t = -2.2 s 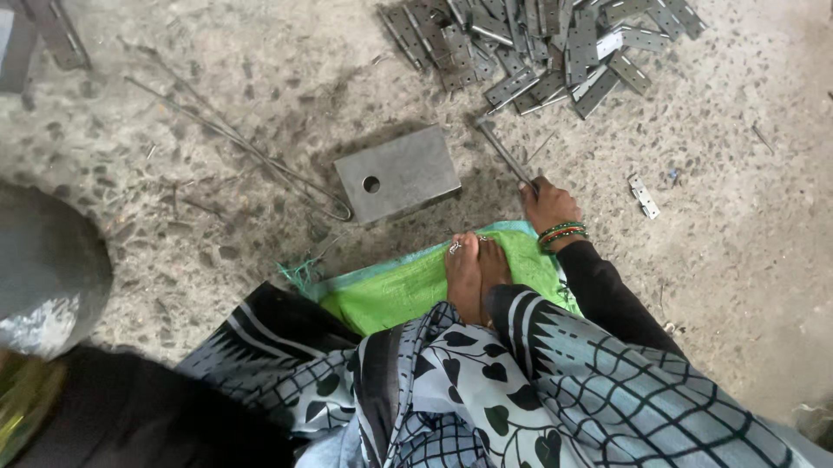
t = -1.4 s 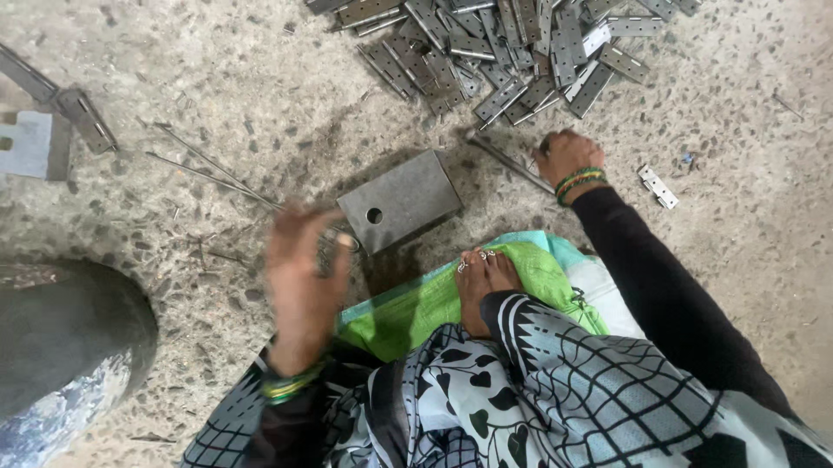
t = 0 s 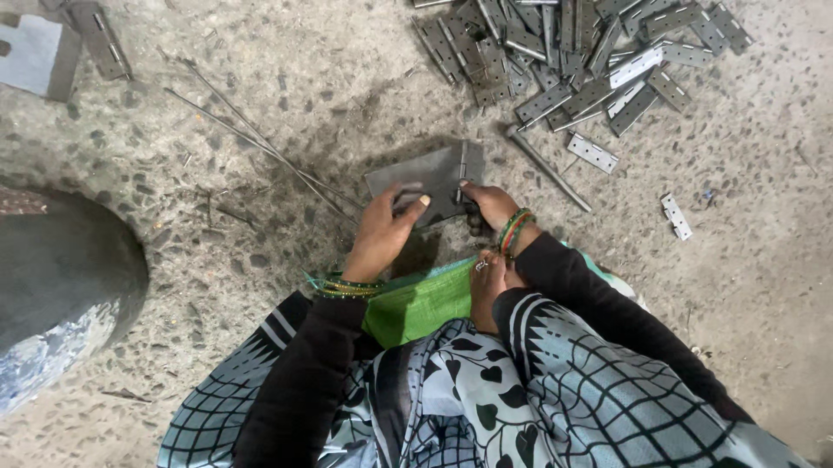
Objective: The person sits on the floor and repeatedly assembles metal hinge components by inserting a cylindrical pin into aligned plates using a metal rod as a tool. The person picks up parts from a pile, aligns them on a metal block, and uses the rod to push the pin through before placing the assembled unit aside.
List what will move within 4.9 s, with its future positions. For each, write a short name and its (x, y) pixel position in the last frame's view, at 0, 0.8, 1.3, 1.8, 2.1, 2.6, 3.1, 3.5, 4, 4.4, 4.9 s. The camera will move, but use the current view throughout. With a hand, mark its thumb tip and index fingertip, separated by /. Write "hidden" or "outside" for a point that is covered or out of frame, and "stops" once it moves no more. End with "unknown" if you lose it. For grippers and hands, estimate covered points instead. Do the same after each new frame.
bunch of steel hinges: (456, 175) (426, 179) (394, 194) (395, 194) (388, 194) (393, 204) (384, 184) (371, 186) (379, 200) (377, 192) (377, 189)
shiny steel hinge: (592, 153) (592, 153) (597, 141) (538, 107) (457, 169) (434, 179) hidden hidden hidden hidden hidden
steel hinge: hidden hidden hidden hidden hidden hidden hidden (506, 74) (439, 182) (410, 184) (422, 182)
left hand: (427, 198)/(405, 185) (405, 181)/(409, 166) (386, 167)/(401, 166) (394, 167)/(403, 164) (389, 169)/(399, 163) (405, 177)/(404, 172) (368, 174)/(390, 161) (378, 170)/(386, 163) (379, 171)/(382, 163) (400, 180)/(385, 170) (407, 181)/(393, 173)
right hand: (464, 171)/(468, 185) (452, 185)/(438, 197) (588, 150)/(600, 130) (555, 134)/(546, 125) (475, 159)/(471, 162) (448, 187)/(451, 183) (517, 62)/(525, 31) (509, 76)/(517, 63) (451, 168)/(457, 178) (420, 190)/(425, 179) (434, 185)/(433, 181)

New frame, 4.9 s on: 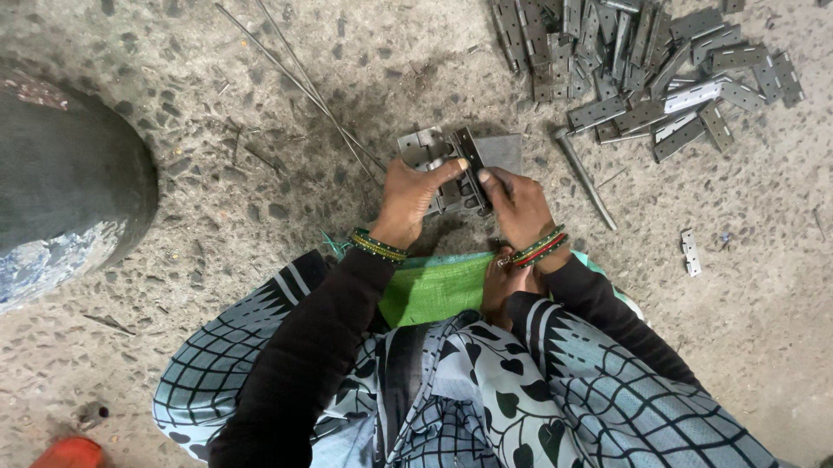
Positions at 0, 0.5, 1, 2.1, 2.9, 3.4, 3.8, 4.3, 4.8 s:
bunch of steel hinges: (428, 166) (428, 166) (430, 162) (409, 155) (424, 171) (429, 165) (417, 159) (410, 163) (423, 168)
steel hinge: hidden hidden hidden (558, 96) (470, 171) (481, 167) hidden hidden hidden
dark steel hinge: hidden hidden hidden (493, 64) (493, 64) (493, 64) (493, 64) (512, 82) (488, 168)
left hand: (463, 165)/(446, 154) (461, 166)/(444, 156) (428, 147)/(428, 141) (423, 141)/(426, 140) (455, 163)/(431, 158) (452, 159)/(408, 160) (437, 152)/(436, 149) (436, 154)/(416, 149) (443, 159)/(423, 152)
right hand: (484, 176)/(481, 172) (492, 173)/(489, 169) (474, 171)/(471, 149) (560, 114)/(555, 93) (486, 189)/(486, 187) (501, 166)/(497, 176) (479, 126)/(484, 111) (528, 75)/(522, 77) (498, 171)/(498, 171)

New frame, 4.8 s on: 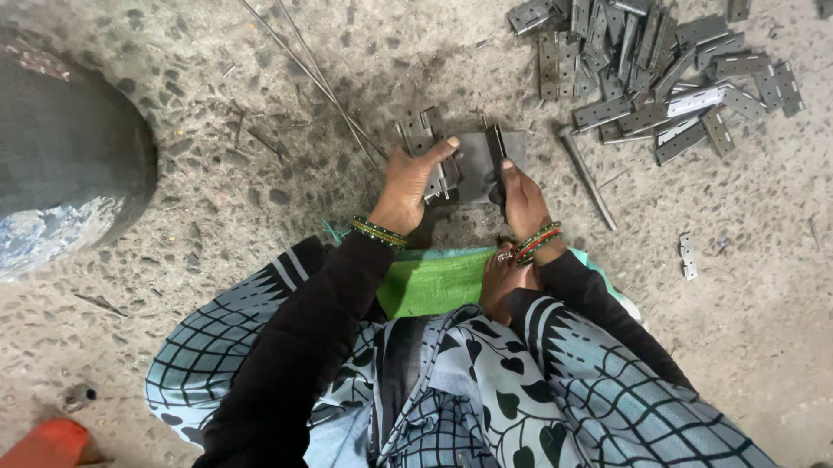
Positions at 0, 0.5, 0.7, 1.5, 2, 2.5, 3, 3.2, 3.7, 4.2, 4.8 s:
bunch of steel hinges: (428, 153) (428, 158) (429, 157) (419, 150) (433, 152) (438, 159) (450, 154) (444, 152) (437, 155) (411, 152) (423, 152)
dark steel hinge: (496, 156) (476, 166) (486, 153) hidden hidden hidden hidden hidden hidden hidden hidden
steel hinge: hidden hidden hidden (567, 44) (579, 106) (509, 146) (468, 157) (486, 155) hidden hidden hidden
steel hinge: hidden hidden hidden hidden hidden hidden hidden hidden hidden outside (525, 113)
left hand: (450, 144)/(429, 137) (457, 157)/(411, 146) (451, 148)/(419, 142) (432, 140)/(427, 140) (444, 138)/(438, 128) (454, 144)/(443, 130) (467, 148)/(456, 137) (463, 142)/(454, 134) (450, 147)/(445, 142) (423, 140)/(423, 140) (438, 139)/(432, 137)
right hand: (504, 161)/(503, 160) (496, 175)/(492, 180) (498, 164)/(496, 170) (548, 82)/(570, 69) (561, 123)/(577, 84) (502, 170)/(522, 147) (484, 176)/(489, 168) (505, 160)/(510, 157) (496, 131)/(492, 117) (569, 17)/outside (539, 130)/(530, 128)

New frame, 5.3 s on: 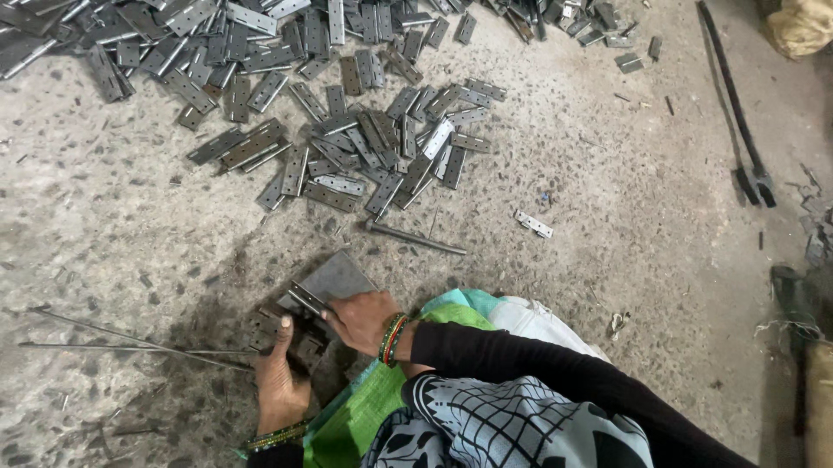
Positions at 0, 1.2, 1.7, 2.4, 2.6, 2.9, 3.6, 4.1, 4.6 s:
metal rod hammer: (415, 238) (416, 244) (376, 256) (289, 326) (382, 224) (326, 302) (322, 301) (352, 262) (361, 260)
bunch of steel hinges: (292, 335) (308, 309) (310, 300) (313, 293) (316, 297) (316, 300) (315, 301) (289, 297) hidden
left hand: (284, 325)/(275, 319) (339, 312)/(317, 287) (339, 304)/(317, 278) (343, 306)/(313, 278) (343, 303)/(314, 276) (343, 308)/(314, 280) (339, 310)/(313, 283) (302, 290)/(268, 291) (258, 327)/(242, 315)
right hand: (325, 317)/(329, 305) (400, 259)/(400, 233) (381, 253)/(377, 253) (355, 305)/(358, 299) (415, 266)/(392, 261) (370, 292)/(377, 293) (379, 295)/(376, 295) (386, 269)/(397, 266) (429, 259)/(430, 251)

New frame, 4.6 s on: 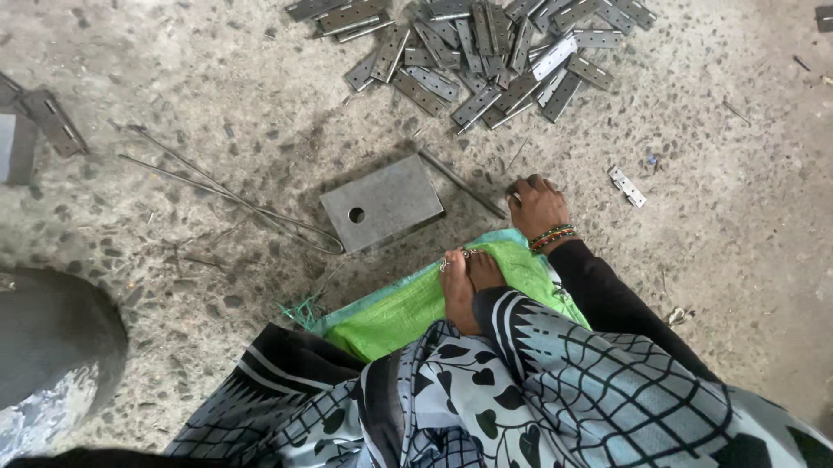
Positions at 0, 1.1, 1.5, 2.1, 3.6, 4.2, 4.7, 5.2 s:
metal rod hammer: (461, 183) (461, 183) (461, 183) (461, 183) (461, 183) (461, 183) (449, 174) (585, 92)
dark steel hinge: hidden (501, 112) (431, 101) (411, 179) (364, 215) (368, 206) (375, 191) (373, 192)
left hand: (333, 207)/(318, 190) (361, 221)/(363, 207) (354, 216)/(353, 201) (354, 210)/(344, 201) (361, 214)/(352, 200) (374, 216)/(367, 205) (382, 206)/(365, 183) (372, 212)/(358, 208)
right hand: (509, 199)/(513, 191) (509, 125)/(508, 110) (447, 141)/(449, 115) (405, 186)/(409, 192) (388, 225)/(391, 218) (395, 213)/(394, 212) (462, 191)/(470, 174) (508, 138)/(487, 130)

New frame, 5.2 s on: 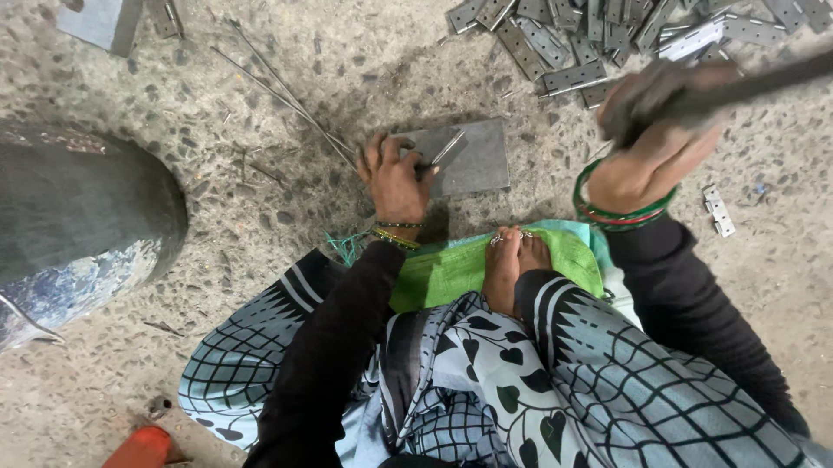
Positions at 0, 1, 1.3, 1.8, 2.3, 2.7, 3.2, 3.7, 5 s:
metal rod hammer: (748, 88) (593, 81) (495, 164) (508, 171) (531, 158) (512, 152) (534, 82) (471, 130) (469, 126)
dark steel hinge: (444, 151) (449, 148) (455, 160) (469, 167) (493, 195) (496, 201) (405, 156) (392, 155) (442, 143)
left hand: (437, 172)/(424, 163) (441, 174)/(428, 162) (447, 174)/(430, 165) (451, 178)/(432, 162) (474, 196)/(460, 170) (465, 209)/(473, 178) (406, 171)/(377, 164) (388, 174)/(365, 170) (432, 157)/(428, 148)
right hand: (623, 124)/(597, 111) (600, 155)/(586, 134) (514, 184)/(527, 170) (541, 192)/(550, 188) (539, 191)/(555, 190) (508, 193)/(534, 174) (549, 138)/(548, 138) (511, 173)/(518, 171) (506, 165)/(509, 158)

